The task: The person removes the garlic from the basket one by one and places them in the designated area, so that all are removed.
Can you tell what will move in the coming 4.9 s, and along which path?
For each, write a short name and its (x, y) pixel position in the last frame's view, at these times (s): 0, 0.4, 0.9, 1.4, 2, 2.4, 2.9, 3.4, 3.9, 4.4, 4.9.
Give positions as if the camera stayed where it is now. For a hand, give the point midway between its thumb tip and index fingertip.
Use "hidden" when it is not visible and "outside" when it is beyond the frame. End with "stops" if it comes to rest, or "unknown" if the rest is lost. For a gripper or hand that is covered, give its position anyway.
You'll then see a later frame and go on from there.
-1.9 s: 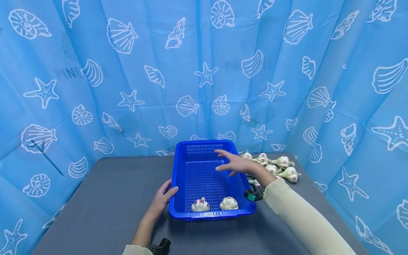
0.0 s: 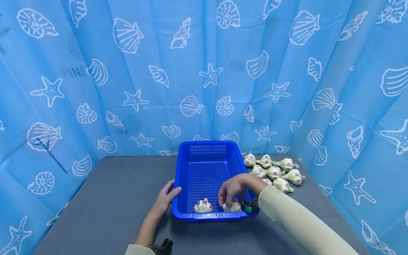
white garlic bulb: (232, 206) (229, 205) (224, 196) (221, 179) (229, 156) (240, 152) (254, 156) (264, 168) (268, 188) (270, 200) (267, 201)
right hand: (229, 208) (228, 205) (223, 195) (221, 177) (232, 152) (243, 147) (258, 151) (269, 165) (272, 183) (273, 196) (270, 198)

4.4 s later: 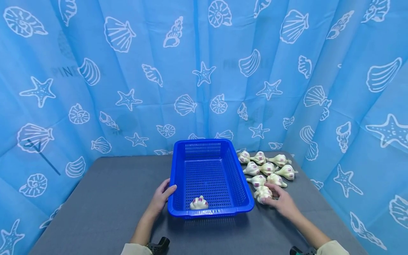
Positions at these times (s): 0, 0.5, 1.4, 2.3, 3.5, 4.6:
right hand: (266, 192) (263, 193) (265, 193) (267, 185) (229, 163) (201, 186)

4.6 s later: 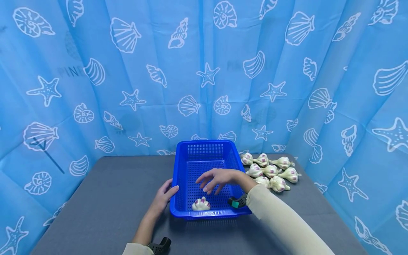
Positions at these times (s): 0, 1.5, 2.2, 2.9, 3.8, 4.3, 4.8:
white garlic bulb with purple marks: (201, 205) (202, 202) (204, 189) (214, 173) (241, 163) (261, 166) (276, 176)
right hand: (204, 187) (203, 199) (206, 187) (217, 171) (246, 161) (268, 164) (284, 173)

